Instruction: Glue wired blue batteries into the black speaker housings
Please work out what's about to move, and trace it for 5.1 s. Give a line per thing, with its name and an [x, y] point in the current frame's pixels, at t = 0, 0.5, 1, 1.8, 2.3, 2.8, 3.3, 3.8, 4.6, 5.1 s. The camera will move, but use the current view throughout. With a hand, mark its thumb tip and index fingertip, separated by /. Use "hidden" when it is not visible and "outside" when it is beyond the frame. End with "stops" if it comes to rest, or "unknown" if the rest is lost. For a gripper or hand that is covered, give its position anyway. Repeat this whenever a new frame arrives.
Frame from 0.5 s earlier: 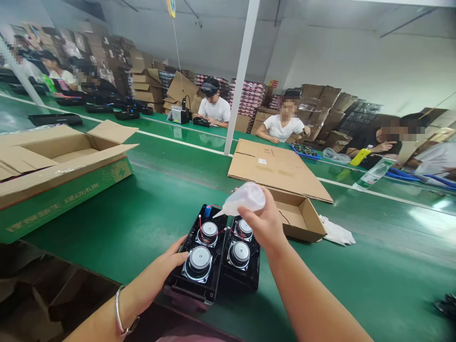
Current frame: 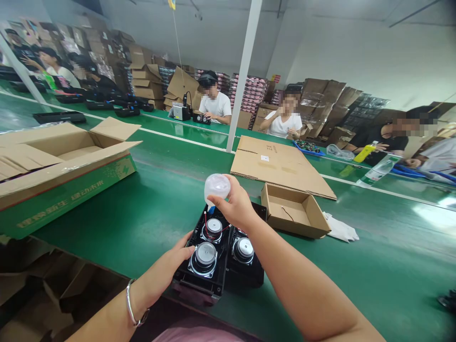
translucent glue squeeze bottle: [217, 189] [208, 189] [212, 193] [226, 193] [241, 188] [275, 186] [251, 189] [247, 190] [258, 192] [265, 193]
black speaker housing: [207, 251] [207, 250] [206, 248] [202, 247] [199, 241] [196, 223] stops
black speaker housing: [246, 251] [246, 251] [246, 251] [246, 251] [246, 251] [246, 251] [250, 242] [252, 240] [250, 234] [250, 234]
left hand: [195, 243]/[199, 229] [196, 242]/[199, 229] [193, 241]/[198, 228] [190, 244]/[195, 237] [185, 240]/[189, 231] [191, 229]/[189, 216] [241, 275]/[255, 269] [246, 269]/[261, 262] [244, 262]/[256, 249] [242, 262]/[254, 248]
right hand: [209, 198]/[218, 179] [201, 198]/[209, 180] [207, 201]/[213, 183] [221, 198]/[229, 183] [241, 190]/[245, 176] [271, 189]/[278, 173] [245, 195]/[253, 178] [242, 196]/[248, 180] [252, 197]/[262, 183] [260, 196]/[270, 184]

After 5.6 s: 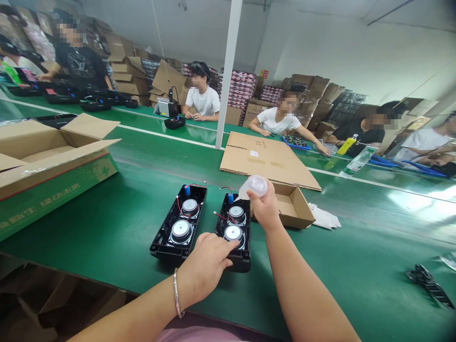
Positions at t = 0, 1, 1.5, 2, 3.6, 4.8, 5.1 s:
translucent glue squeeze bottle: [253, 188] [329, 236] stops
black speaker housing: [182, 222] [182, 222] [182, 222] [180, 225] [207, 186] [273, 148] [273, 148]
black speaker housing: [234, 230] [235, 226] [233, 226] [233, 225] [256, 127] stops
left hand: [228, 259]/[241, 245] [224, 258]/[240, 251] [224, 258]/[242, 251] [178, 217]/[177, 212] [195, 174]/[195, 172] [209, 203]/[210, 196] [211, 202]/[212, 198]
right hand: [249, 191]/[258, 179] [276, 218]/[274, 216] [241, 202]/[233, 193] [242, 239]/[238, 231] [211, 187]/[213, 180] [246, 155]/[248, 154] [219, 180]/[217, 171]

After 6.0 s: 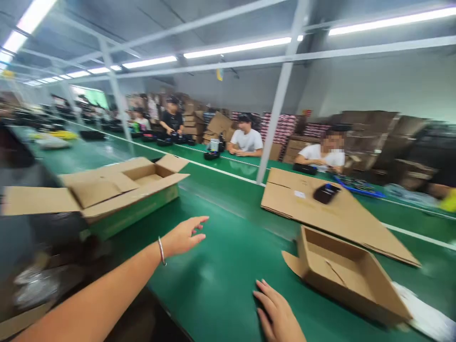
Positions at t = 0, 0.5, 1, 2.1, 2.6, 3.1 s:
small open cardboard box: [346, 274] [346, 274] [288, 244] [182, 210] outside outside
wired blue battery: hidden hidden [278, 265] [262, 253] stops
wired blue battery: hidden hidden [312, 264] [283, 247] stops
left hand: [202, 234]/[206, 219] [161, 195]/[162, 183] unknown

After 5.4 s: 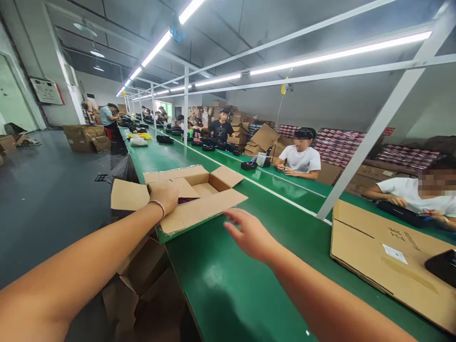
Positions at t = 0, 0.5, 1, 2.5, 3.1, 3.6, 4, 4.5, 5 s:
cardboard box of wired batteries: [182, 190] [172, 187] [173, 188] [189, 207] [246, 276] [253, 287] [254, 289] [253, 286] [272, 284]
left hand: [175, 191]/[173, 185] [174, 191]/[172, 189] [175, 177]/[174, 176] [178, 178]/[175, 187] [214, 260]/[209, 251] [219, 253]/[221, 263] [218, 256]/[216, 261] [220, 251]/[211, 240] [261, 284]/[248, 245]
right hand: [227, 223]/[223, 212] [182, 187]/[177, 186] [184, 174]/[177, 176] [218, 210]/[216, 209] [268, 242]/[270, 251] [290, 263]/[284, 268] [271, 243]/[261, 253] [268, 245]/[261, 234] [317, 227]/[285, 231]

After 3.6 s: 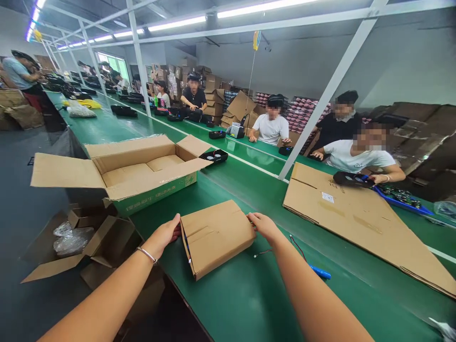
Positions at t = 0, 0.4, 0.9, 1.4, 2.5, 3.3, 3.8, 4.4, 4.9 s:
cardboard box of wired batteries: [217, 237] [218, 238] [216, 236] [224, 228] [217, 239] [215, 233] [210, 216] [211, 222] [214, 224]
left hand: [183, 215]/[189, 224] [183, 218]/[184, 223] [185, 214]/[178, 207] [204, 226]/[204, 202] [211, 208]/[207, 213] [207, 203]/[203, 210] [198, 198]/[193, 206] [199, 196]/[195, 203] [203, 195]/[209, 201]
right hand: [248, 214]/[244, 219] [233, 202]/[226, 211] [229, 203]/[226, 196] [265, 181]/[243, 189] [229, 315]/[240, 273] [213, 279]/[233, 249] [208, 229]/[222, 208] [227, 276]/[215, 244] [218, 256]/[234, 238]

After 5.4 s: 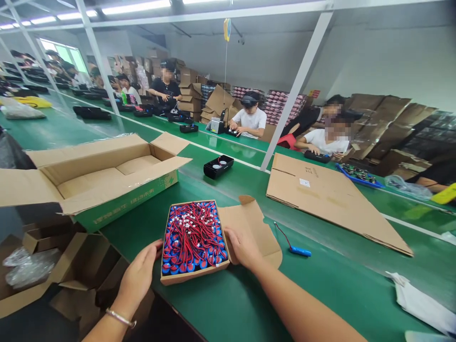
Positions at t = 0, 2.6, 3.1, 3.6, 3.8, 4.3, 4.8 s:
cardboard box of wired batteries: [194, 240] [216, 231] [235, 224] [244, 224] stops
black speaker housing: [218, 166] [218, 166] [218, 166] [257, 174] [258, 174] [287, 169] outside
right hand: [228, 232]/[221, 227] [242, 257]/[255, 238] [264, 223]/[264, 215] [323, 265]/[327, 249] [318, 264]/[318, 245] [317, 263]/[314, 246] unknown

